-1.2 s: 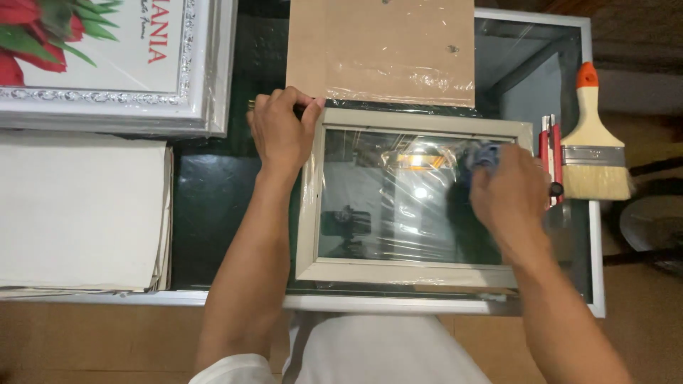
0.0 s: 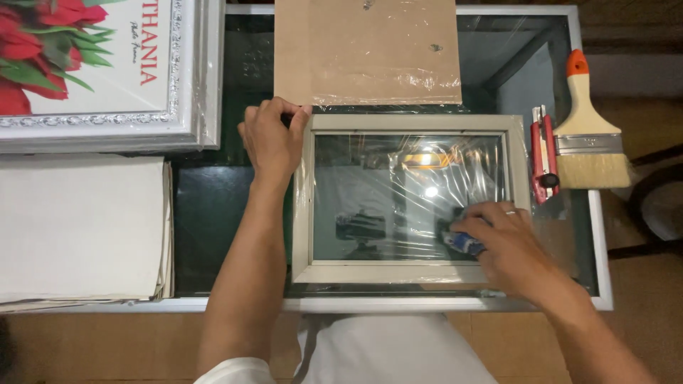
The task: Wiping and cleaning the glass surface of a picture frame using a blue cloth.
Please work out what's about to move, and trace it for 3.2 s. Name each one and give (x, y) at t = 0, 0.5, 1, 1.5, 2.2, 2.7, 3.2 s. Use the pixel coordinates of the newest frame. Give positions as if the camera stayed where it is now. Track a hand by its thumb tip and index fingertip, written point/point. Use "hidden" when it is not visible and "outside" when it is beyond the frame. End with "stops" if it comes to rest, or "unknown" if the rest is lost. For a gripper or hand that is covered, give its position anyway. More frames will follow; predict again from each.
blue cloth: (463, 241) (397, 239) (334, 213) (458, 192) (486, 167) (318, 178) (546, 24)
right hand: (495, 257)/(455, 230) (419, 250)/(391, 231) (354, 213)/(335, 204) (483, 201)/(450, 181) (487, 181)/(494, 155) (337, 183)/(326, 165) (546, 37)/(567, 2)

